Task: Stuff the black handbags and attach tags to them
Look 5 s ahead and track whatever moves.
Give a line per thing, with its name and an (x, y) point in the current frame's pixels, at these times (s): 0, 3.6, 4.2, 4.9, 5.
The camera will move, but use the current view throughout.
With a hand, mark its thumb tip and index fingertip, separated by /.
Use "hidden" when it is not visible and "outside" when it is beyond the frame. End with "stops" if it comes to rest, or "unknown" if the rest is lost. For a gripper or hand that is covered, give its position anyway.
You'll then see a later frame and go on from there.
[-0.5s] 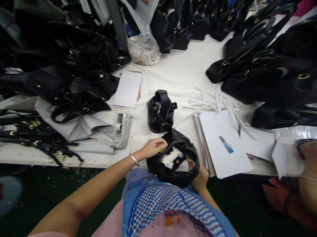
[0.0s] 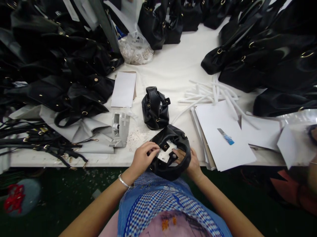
black leather handbag: (169, 153) (178, 146) stops
left hand: (160, 149)/(161, 147) (175, 147)/(171, 128) (174, 142)/(172, 133) (175, 146)/(175, 142) (175, 146)/(175, 142)
right hand: (177, 158)/(172, 151) (187, 152)/(181, 147) (185, 149)/(180, 149) (180, 144)/(177, 146) (180, 144)/(176, 146)

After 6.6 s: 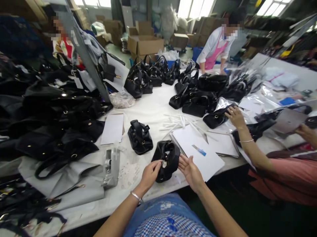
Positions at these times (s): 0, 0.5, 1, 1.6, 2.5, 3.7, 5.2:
black leather handbag: (166, 160) (167, 170) (170, 168) (180, 168) (175, 169) (167, 166) (166, 166)
white foam strip: hidden (166, 139) (159, 127) (202, 185) (177, 176) (190, 172) (167, 150)
left hand: (160, 163)/(163, 160) (170, 167)/(169, 165) (173, 168)/(170, 163) (174, 159)/(175, 159) (179, 171)/(173, 158) (169, 156)/(169, 154) (166, 151)/(167, 151)
right hand: (187, 157)/(177, 154) (172, 135)/(170, 134) (167, 130)/(167, 129) (188, 172)/(187, 178) (177, 156)/(171, 157) (188, 168)/(183, 160) (174, 161)/(170, 157)

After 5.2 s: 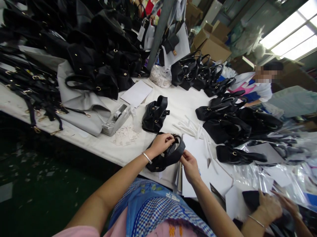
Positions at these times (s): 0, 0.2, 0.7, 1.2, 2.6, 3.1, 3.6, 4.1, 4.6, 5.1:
black leather handbag: (166, 153) (166, 152) (169, 154) (176, 156) (213, 108) (217, 91) (212, 90) (209, 98) stops
black leather handbag: (155, 115) (155, 115) (155, 115) (155, 115) (155, 115) (155, 115) (155, 115) (153, 119) (159, 138) (161, 142)
white foam strip: (177, 140) (177, 141) (180, 142) (186, 149) hidden hidden hidden hidden hidden hidden
left hand: (174, 141)/(175, 142) (171, 150)/(174, 153) (174, 156)/(178, 156) (176, 168)/(175, 163) unknown
right hand: (179, 154)/(176, 148) (179, 152)/(177, 146) (181, 157)/(176, 154) (193, 157)/(186, 154) (229, 92)/(228, 89) (234, 82)/(233, 82) (218, 85)/(217, 85) (170, 112)/(171, 112) (179, 147)/(176, 147) (181, 155)/(177, 153)

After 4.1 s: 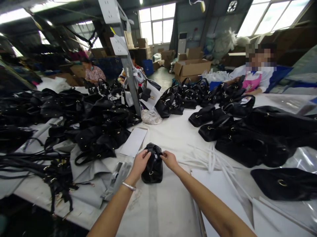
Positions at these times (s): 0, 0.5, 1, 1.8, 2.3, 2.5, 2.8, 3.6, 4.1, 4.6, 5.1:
black leather handbag: (152, 164) (160, 193) (162, 201) (163, 208) (166, 204) (165, 205) (164, 208) (162, 216) (163, 205) (160, 211) (157, 218)
left hand: (152, 151)/(153, 152) (166, 185)/(167, 188) (163, 199)/(165, 202) (170, 203)/(164, 206) (151, 223)/(157, 216) (154, 234)/(161, 217) (149, 231)/(149, 228) (156, 229)/(162, 228) (158, 220)/(165, 219) unknown
right hand: (161, 157)/(161, 156) (171, 212)/(172, 209) (175, 228)/(173, 221) outside/(158, 228) (164, 220)/(163, 223) (161, 228)/(161, 226) outside/(158, 230) (165, 234)/(163, 228) (167, 231)/(162, 218) outside/(225, 219) outside

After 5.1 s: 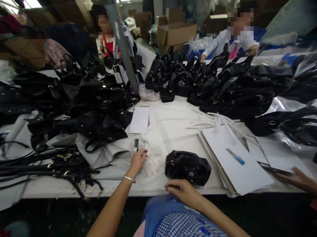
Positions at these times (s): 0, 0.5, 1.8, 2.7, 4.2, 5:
small white string tag: hidden hidden hidden hidden (161, 148) (165, 158)
left hand: (146, 153)/(148, 151) (147, 155)/(149, 153) (149, 159)/(149, 158) (150, 140)/(151, 142) (162, 149)/(161, 149) (165, 157)/(166, 158)
right hand: (168, 190)/(164, 191) (155, 170)/(154, 167) (154, 167)/(152, 167) (162, 175)/(157, 174) (165, 178)/(160, 176) (167, 164)/(165, 159)

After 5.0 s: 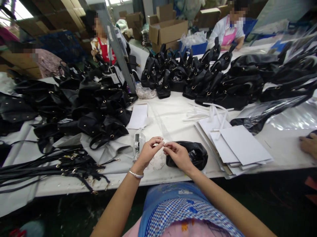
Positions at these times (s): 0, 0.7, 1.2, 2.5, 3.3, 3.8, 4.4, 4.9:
small white string tag: (163, 144) (180, 177) (174, 164) (180, 164) (178, 165) (178, 163) (180, 164) hidden
left hand: (163, 143)/(164, 144) (171, 153)/(171, 151) (170, 153)/(171, 149) (171, 156)/(172, 157) (178, 158)/(178, 159) (178, 159)/(176, 155) (177, 159)/(176, 156) (177, 162)/(177, 157)
right hand: (165, 148)/(164, 145) (180, 173)/(180, 174) (175, 155)/(175, 155) (184, 165)/(180, 161) (183, 160)/(180, 160) stops

